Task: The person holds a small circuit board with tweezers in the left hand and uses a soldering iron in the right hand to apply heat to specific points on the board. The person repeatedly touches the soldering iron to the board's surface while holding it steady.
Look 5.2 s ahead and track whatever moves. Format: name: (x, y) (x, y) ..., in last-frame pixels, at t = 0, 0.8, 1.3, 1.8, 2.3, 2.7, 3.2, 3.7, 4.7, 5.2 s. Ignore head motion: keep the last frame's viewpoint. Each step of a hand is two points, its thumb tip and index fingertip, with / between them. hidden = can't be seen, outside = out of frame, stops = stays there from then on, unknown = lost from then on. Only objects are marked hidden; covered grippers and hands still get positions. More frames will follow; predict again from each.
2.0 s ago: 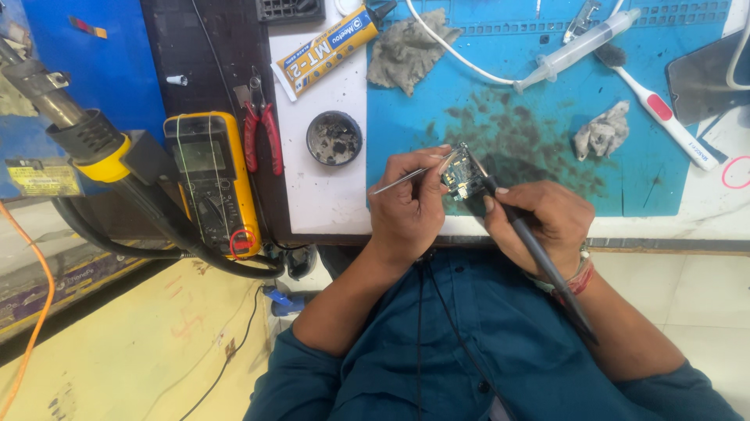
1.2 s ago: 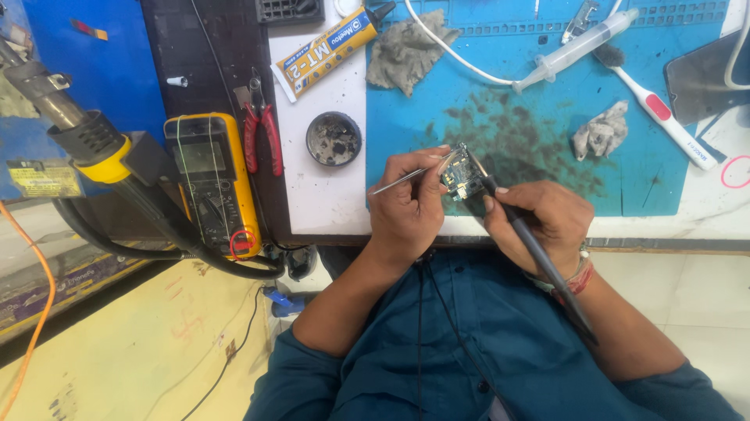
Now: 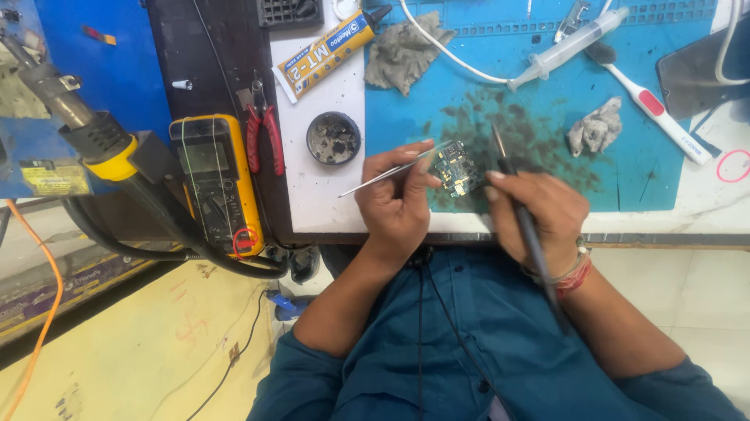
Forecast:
small green circuit board: (455, 168) (448, 157) (450, 162) (448, 164) (448, 163) (447, 165) (447, 164) (450, 158) (454, 152) (455, 151)
metal tweezers: (395, 171) (395, 178) (404, 178) (402, 179) (402, 179) (403, 178) (364, 185) (386, 184) (411, 188) (411, 188)
black soldering iron: (527, 228) (523, 232) (527, 221) (519, 223) (519, 224) (518, 225) (494, 211) (504, 199) (536, 229) (536, 229)
left hand: (425, 165)/(412, 156) (426, 170)/(417, 159) (428, 169)/(423, 156) (427, 167)/(422, 159) (427, 167)/(422, 159) (427, 166)/(422, 158) (384, 180)/(368, 175) (413, 177)/(401, 166) (444, 174)/(437, 166) (443, 173)/(437, 167)
right hand: (491, 185)/(494, 168) (487, 201)/(497, 172) (489, 187)/(500, 177) (480, 190)/(491, 179) (478, 188)/(489, 178) (476, 190)/(487, 177) (474, 199)/(467, 149) (464, 161)/(487, 122) (506, 201)/(516, 191) (504, 201)/(517, 192)

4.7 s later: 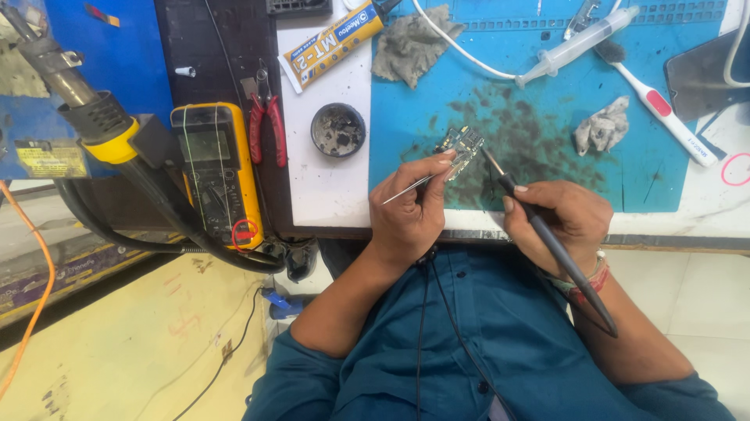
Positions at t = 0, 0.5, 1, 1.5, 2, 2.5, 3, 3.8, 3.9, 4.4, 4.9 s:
metal tweezers: (416, 184) (416, 183) (417, 184) (416, 181) (398, 173) (445, 51) (395, 57) (397, 68) (396, 61) (470, 56) (564, 99)
black soldering iron: (541, 228) (542, 228) (540, 227) (539, 226) (554, 229) (596, 238) (629, 223) (442, 125) (446, 120) (488, 109) (615, 144)
translucent flux syringe: (579, 44) (579, 44) (579, 44) (579, 44) (579, 44) (579, 44) (579, 31) (388, 157) (391, 152) (401, 143) (418, 155)
left hand: (449, 170)/(443, 162) (448, 169)/(442, 163) (448, 169)/(442, 163) (448, 169)/(440, 163) (430, 151)/(422, 135) (414, 89)/(431, 39) (546, 63)/(545, 28) (385, 173)/(383, 151) (389, 170)/(387, 146) (401, 160)/(395, 132) (418, 167)/(413, 141)
right hand: (511, 199)/(522, 189) (509, 199)/(523, 190) (510, 198)/(521, 188) (508, 198)/(520, 189) (522, 189)/(539, 178) (557, 184)/(574, 172) (610, 180)/(629, 168) (446, 92)/(427, 69) (445, 87)/(431, 63) (479, 80)/(482, 55) (578, 92)/(620, 75)

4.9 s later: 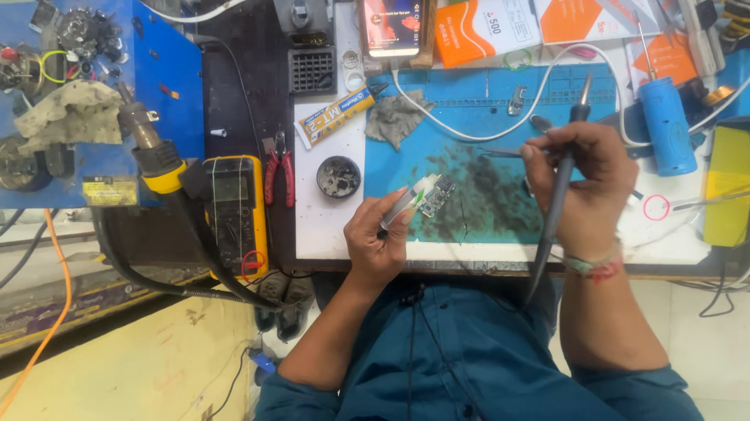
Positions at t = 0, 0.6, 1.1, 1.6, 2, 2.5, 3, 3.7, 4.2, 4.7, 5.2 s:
metal tweezers: (517, 154) (530, 168) (524, 175) (519, 172) (525, 196) (455, 221) (408, 204) stops
black soldering iron: (560, 187) (552, 210) (552, 205) (557, 204) (551, 235) (525, 249) (516, 264) (509, 270) stops
translucent flux syringe: (408, 201) (412, 202) (415, 204) (418, 207) (393, 138) stops
left hand: (408, 211)/(404, 190) (412, 212)/(407, 192) (412, 215)/(410, 197) (416, 217)/(411, 195) (417, 175)/(398, 143) (436, 202)/(443, 182) (435, 198)/(428, 196) stops
right hand: (526, 149)/(554, 137) (522, 166)/(541, 163) (527, 174)/(541, 164) (535, 173)/(541, 163) (524, 196)/(549, 195) (493, 237)/(508, 203) (486, 230)/(495, 223) (473, 236)/(484, 226) stops

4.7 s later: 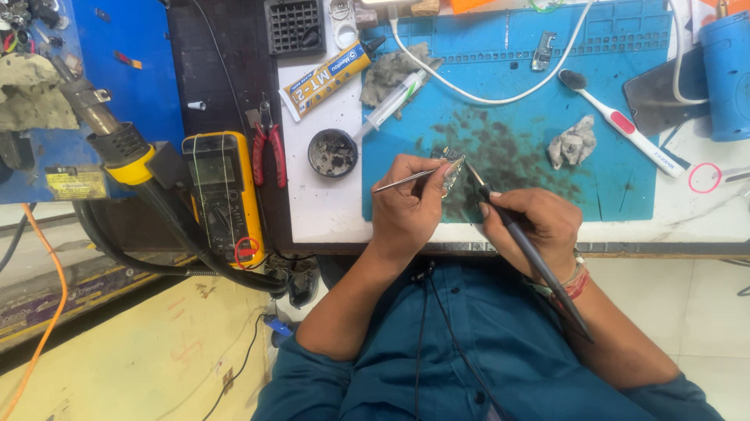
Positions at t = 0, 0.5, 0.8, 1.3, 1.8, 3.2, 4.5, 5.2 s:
metal tweezers: (414, 177) (414, 176) (414, 176) (414, 176) (407, 173) (477, 73) stops
left hand: (447, 168)/(437, 164) (447, 166)/(437, 164) (447, 166)/(437, 164) (448, 167)/(438, 165) (445, 164)/(433, 162) (432, 196)/(450, 164) (443, 189)/(439, 176) (448, 187)/(439, 176)
right hand: (485, 208)/(496, 198) (485, 208)/(496, 198) (485, 208)/(496, 197) (486, 209)/(496, 196) (490, 203)/(502, 193) (504, 202)/(517, 193) (487, 215)/(500, 210) (488, 215)/(501, 212)

